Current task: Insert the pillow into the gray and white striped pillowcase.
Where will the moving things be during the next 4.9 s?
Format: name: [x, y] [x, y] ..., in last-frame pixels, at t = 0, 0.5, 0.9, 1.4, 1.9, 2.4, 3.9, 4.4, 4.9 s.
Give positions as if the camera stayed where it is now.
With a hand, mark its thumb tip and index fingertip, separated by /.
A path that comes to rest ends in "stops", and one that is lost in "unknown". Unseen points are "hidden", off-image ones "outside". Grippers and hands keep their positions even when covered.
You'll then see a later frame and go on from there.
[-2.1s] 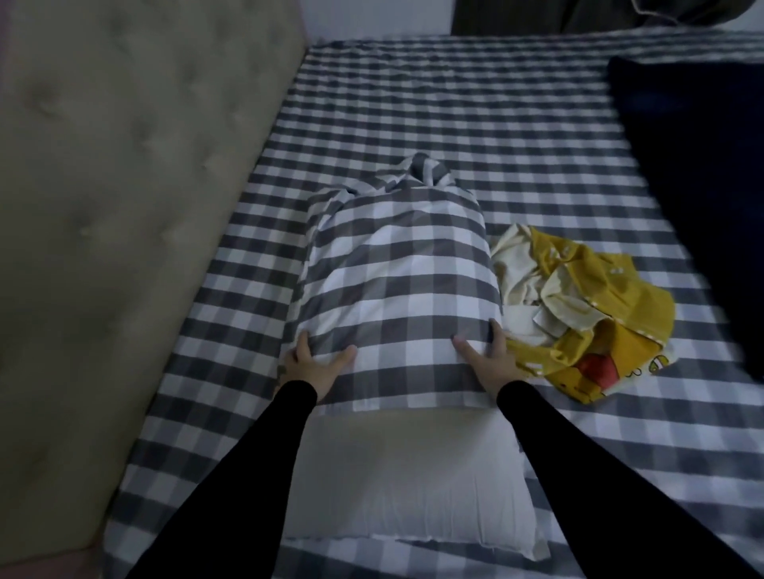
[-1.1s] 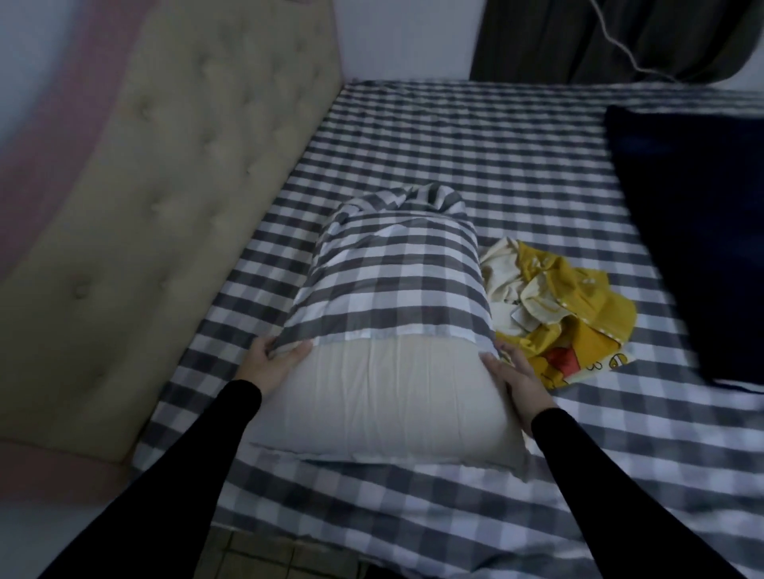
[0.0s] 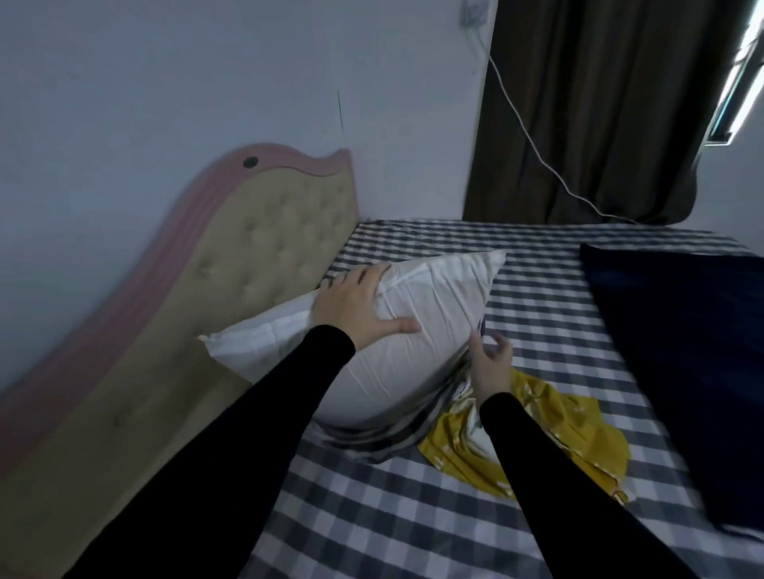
white pillow: [382, 346] [375, 320] [364, 259] [387, 243] [424, 239] [403, 245] [411, 230] [421, 229] [467, 216]
gray and white checkered pillowcase: [388, 436] [382, 399] [389, 346] [428, 372] [444, 372] [446, 378] [420, 386] [424, 390] [446, 377]
left hand: [423, 324]/[386, 263] [410, 278]/[387, 240] [393, 211]/[382, 197] [453, 304]/[429, 292] [439, 275]/[414, 276] [432, 303]/[410, 298] [415, 236]/[390, 256] [423, 218]/[419, 240] [471, 247]/[444, 257]
right hand: [478, 325]/[487, 334] [452, 321]/[441, 340] [502, 197]/[481, 226] [467, 270]/[486, 238] [455, 267]/[477, 260] [482, 262]/[486, 253] [479, 224]/[475, 247] [472, 197]/[481, 238] [522, 250]/[540, 244]

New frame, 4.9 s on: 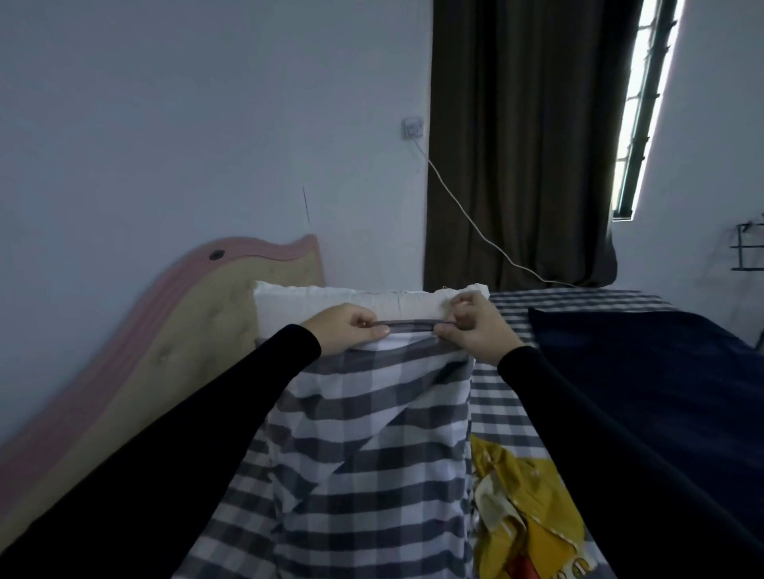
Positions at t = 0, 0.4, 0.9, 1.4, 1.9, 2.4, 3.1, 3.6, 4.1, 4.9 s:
white pillow: [382, 304] [279, 327] [254, 344] [240, 348] [268, 332] [223, 353] hidden hidden hidden hidden
gray and white checkered pillowcase: [372, 448] [366, 441] [381, 451] [370, 463] [346, 461] [301, 464] [294, 449] [271, 436] [278, 436] [251, 423]
left hand: [387, 329]/[363, 339] [426, 327]/[401, 335] [423, 331]/[423, 345] [380, 309]/[373, 324] [254, 350]/[250, 370] [212, 371]/[193, 397] [225, 319]/[222, 332] [220, 286]/[217, 298] [240, 318]/[237, 321] [223, 310]/[211, 317]
right hand: [430, 329]/[446, 322] [415, 322]/[431, 332] [443, 329]/[459, 335] [377, 327]/[395, 325] [346, 330]/[338, 308] [258, 365]/[276, 366] [246, 333]/[279, 341] [241, 306]/[269, 319] [274, 301]/[305, 309] [297, 276]/[308, 282]

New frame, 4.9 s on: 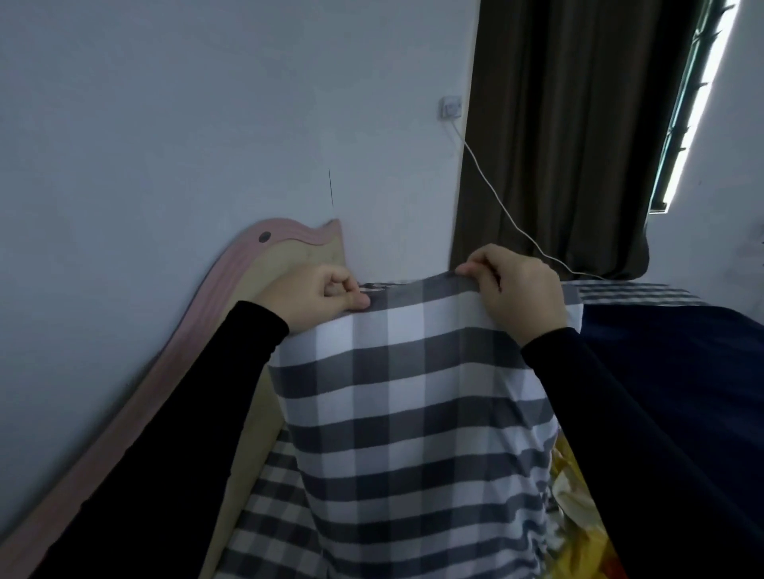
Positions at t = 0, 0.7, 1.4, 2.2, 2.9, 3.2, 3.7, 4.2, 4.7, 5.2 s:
gray and white checkered pillowcase: [418, 430] [419, 451] [428, 451] [413, 456] [407, 461] [403, 435] [322, 482] [326, 460] [338, 490] [335, 524]
left hand: [369, 298]/[352, 306] [321, 303]/[311, 305] [442, 334]/[385, 346] [310, 348]/[278, 343] [344, 401]/[283, 375] [334, 346]/[281, 327] [299, 347]/[275, 338] [303, 347]/[283, 347] [339, 423]/[328, 404] [301, 434]/[275, 429]
right hand: [463, 261]/[467, 268] [455, 306]/[469, 312] [530, 300]/[524, 300] [497, 335]/[512, 315] [466, 417]/[526, 334] [461, 350]/[507, 299] [411, 380]/[444, 380] [393, 369]/[421, 379] [338, 419]/[347, 406] [354, 435]/[380, 422]

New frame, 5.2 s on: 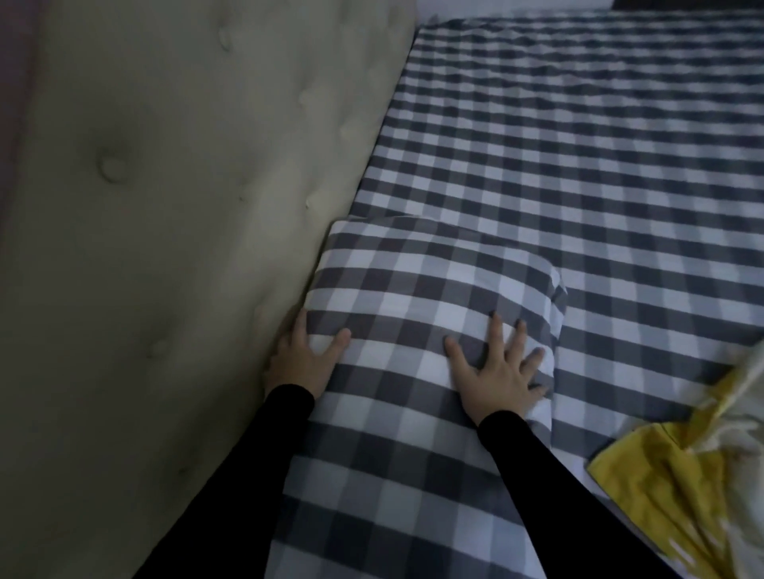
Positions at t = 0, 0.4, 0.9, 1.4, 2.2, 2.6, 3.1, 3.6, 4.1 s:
gray and white checkered pillowcase: [412, 400] [412, 400] [412, 400] [412, 400] [397, 389] [387, 376] [397, 375] [416, 368] [414, 372]
left hand: [349, 330]/[305, 307] [285, 425]/[258, 407] outside/[226, 535] outside outside outside outside outside/[228, 558] outside
right hand: [448, 341]/[496, 314] [491, 440]/[539, 422] outside/[460, 563] outside outside outside outside outside/[446, 576] outside/[515, 578]

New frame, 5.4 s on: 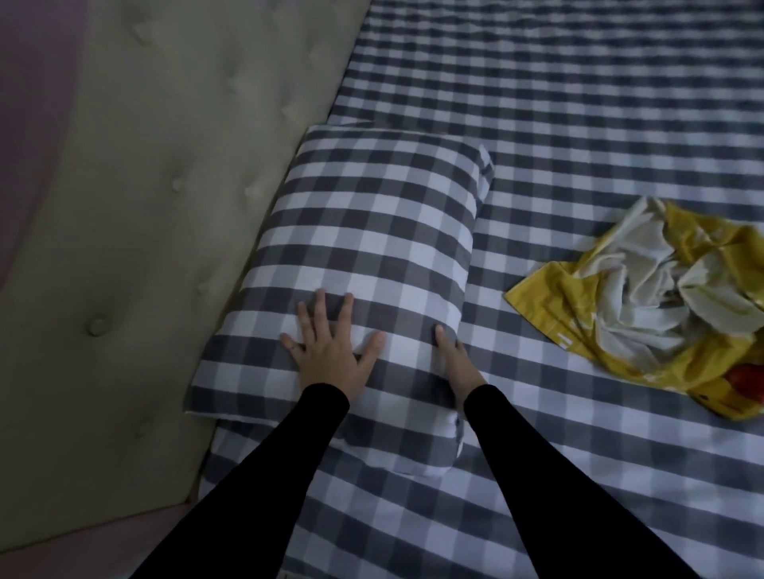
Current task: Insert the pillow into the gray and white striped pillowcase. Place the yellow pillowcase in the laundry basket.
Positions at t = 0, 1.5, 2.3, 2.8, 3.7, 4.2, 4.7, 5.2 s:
left hand: [379, 332]/[346, 295] [427, 141]/[404, 139] [388, 131]/[365, 153] [354, 126]/[335, 147] [329, 162]/[312, 152] [311, 239]/[281, 217] [301, 344]/[270, 305] [350, 353]/[313, 323]
right hand: [433, 319]/[442, 335] [445, 134]/[465, 170] [404, 133]/[417, 153] [434, 140]/[456, 168] [422, 171]/[445, 159] [382, 251]/[418, 223] [393, 346]/[430, 320] [480, 366]/[485, 366]

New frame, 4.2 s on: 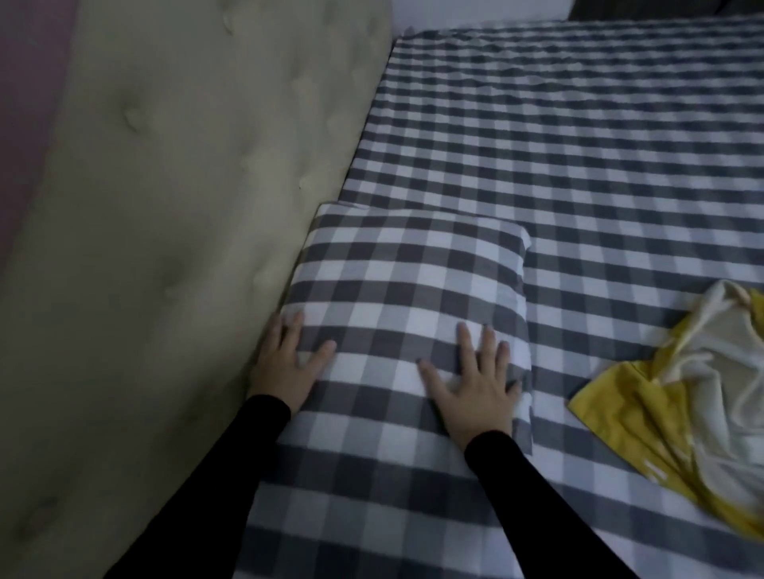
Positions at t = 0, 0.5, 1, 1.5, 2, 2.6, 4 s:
yellow cartoon pillowcase: [698, 400] [698, 400] [698, 400] [698, 400] [704, 407] [720, 442] outside
left hand: [334, 342]/[296, 309] [326, 509]/[282, 440] [394, 528]/[342, 479] outside/[716, 438] outside/[694, 403] outside unknown
right hand: [424, 363]/[464, 323] [449, 508]/[491, 461] [567, 535]/[562, 518] outside outside outside unknown

